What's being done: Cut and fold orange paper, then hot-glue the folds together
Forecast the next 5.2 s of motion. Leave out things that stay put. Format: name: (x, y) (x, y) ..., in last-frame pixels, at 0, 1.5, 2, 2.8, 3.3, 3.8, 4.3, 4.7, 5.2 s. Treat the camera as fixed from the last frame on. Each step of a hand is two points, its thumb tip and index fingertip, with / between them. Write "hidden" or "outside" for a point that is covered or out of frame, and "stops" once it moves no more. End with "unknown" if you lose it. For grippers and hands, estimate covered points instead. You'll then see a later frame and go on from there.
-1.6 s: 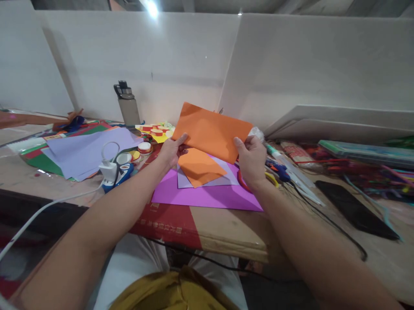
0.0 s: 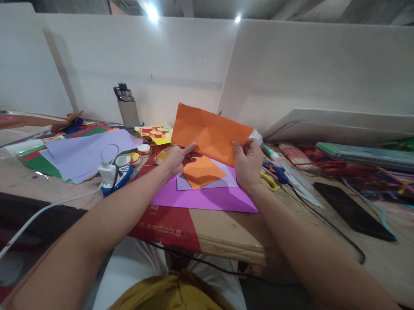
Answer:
large orange paper sheet: (212, 134) (209, 132) (198, 126) (189, 123) (204, 129) (217, 123) stops
left hand: (198, 142)/(194, 144) (209, 153)/(206, 154) (205, 145)/(201, 145) (198, 139)/(191, 140) (210, 150)/(202, 150) (193, 134)/(188, 138) (188, 134)/(184, 137) (189, 134)/(184, 137) (186, 127)/(185, 134)
right hand: (234, 141)/(238, 144) (231, 141)/(235, 143) (205, 153)/(209, 151) (227, 144)/(226, 149) (215, 148)/(218, 150) (224, 144)/(227, 148) (221, 146)/(223, 153) (221, 147)/(223, 152) (221, 147)/(225, 149)

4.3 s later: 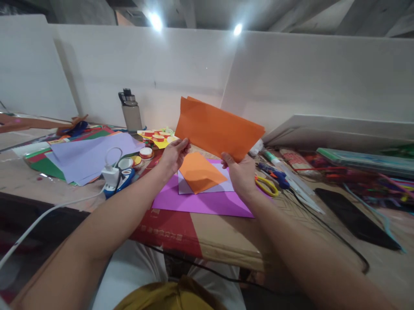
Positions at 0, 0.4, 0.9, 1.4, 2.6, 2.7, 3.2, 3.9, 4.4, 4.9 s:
large orange paper sheet: (217, 129) (217, 129) (218, 129) (218, 137) (216, 136) (215, 137) (224, 131) (230, 134) (212, 127) (209, 129)
left hand: (190, 138)/(187, 141) (191, 139)/(186, 141) (188, 131)/(187, 138) (189, 137)/(188, 141) (204, 144)/(212, 155) (205, 145)/(210, 155) (196, 138)/(198, 147) (210, 148)/(209, 155) (196, 140)/(194, 143) (183, 135)/(182, 138)
right hand: (222, 151)/(225, 157) (222, 152)/(225, 156) (223, 151)/(226, 154) (230, 147)/(232, 145) (230, 147)/(231, 145) (231, 147)/(232, 144) (239, 143)/(240, 140) (215, 153)/(218, 156) (230, 148)/(231, 149) (227, 150)/(226, 149)

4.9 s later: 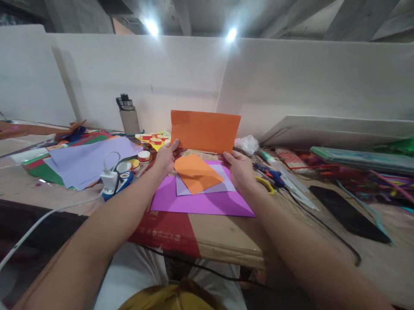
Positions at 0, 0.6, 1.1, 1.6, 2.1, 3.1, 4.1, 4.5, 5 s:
large orange paper sheet: (205, 132) (199, 156) (196, 167) (196, 168) (191, 166) (191, 165) stops
orange and black utility knife: (243, 173) (243, 173) (243, 173) (235, 167) (231, 161) (236, 172) (231, 177) stops
left hand: (180, 138)/(180, 141) (184, 153)/(181, 149) (182, 165)/(177, 151) (204, 178)/(205, 170) (198, 174)/(201, 169) (196, 173)/(202, 170) (205, 184)/(208, 172) unknown
right hand: (223, 152)/(223, 151) (222, 163)/(222, 166) (246, 152)/(245, 158) (237, 171)/(243, 172) (235, 167)/(231, 159) (235, 175)/(231, 172) (235, 182)/(221, 175) stops

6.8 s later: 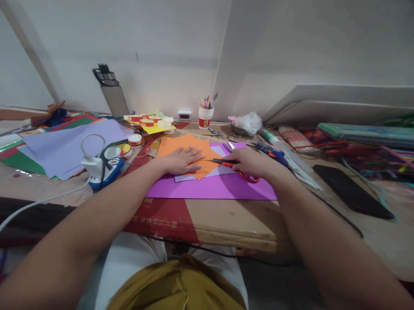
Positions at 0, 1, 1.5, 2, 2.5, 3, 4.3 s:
left hand: (201, 167)/(205, 156) (202, 167)/(205, 156) (202, 166)/(204, 155) (204, 164)/(206, 154) (191, 155)/(196, 150) (192, 156)/(197, 150) unknown
right hand: (235, 166)/(220, 161) (231, 167)/(217, 160) (227, 168)/(214, 162) (226, 165)/(213, 161) (226, 164)/(213, 159) unknown

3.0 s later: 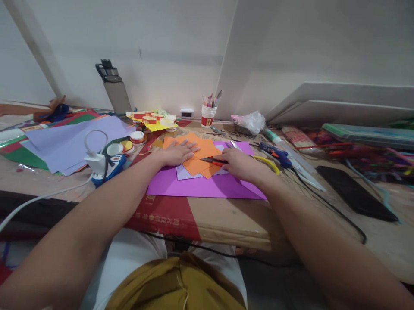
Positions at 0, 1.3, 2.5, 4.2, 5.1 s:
orange and black utility knife: hidden (237, 157) (226, 162) (213, 161) hidden

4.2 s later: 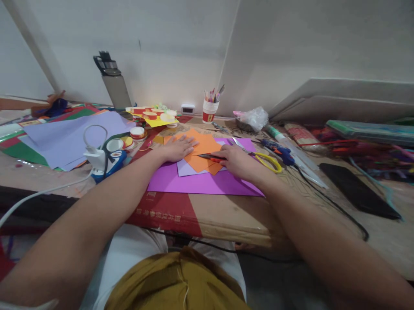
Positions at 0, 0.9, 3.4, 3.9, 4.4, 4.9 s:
orange and black utility knife: (214, 158) hidden (213, 159) (208, 158) (204, 160) (200, 160)

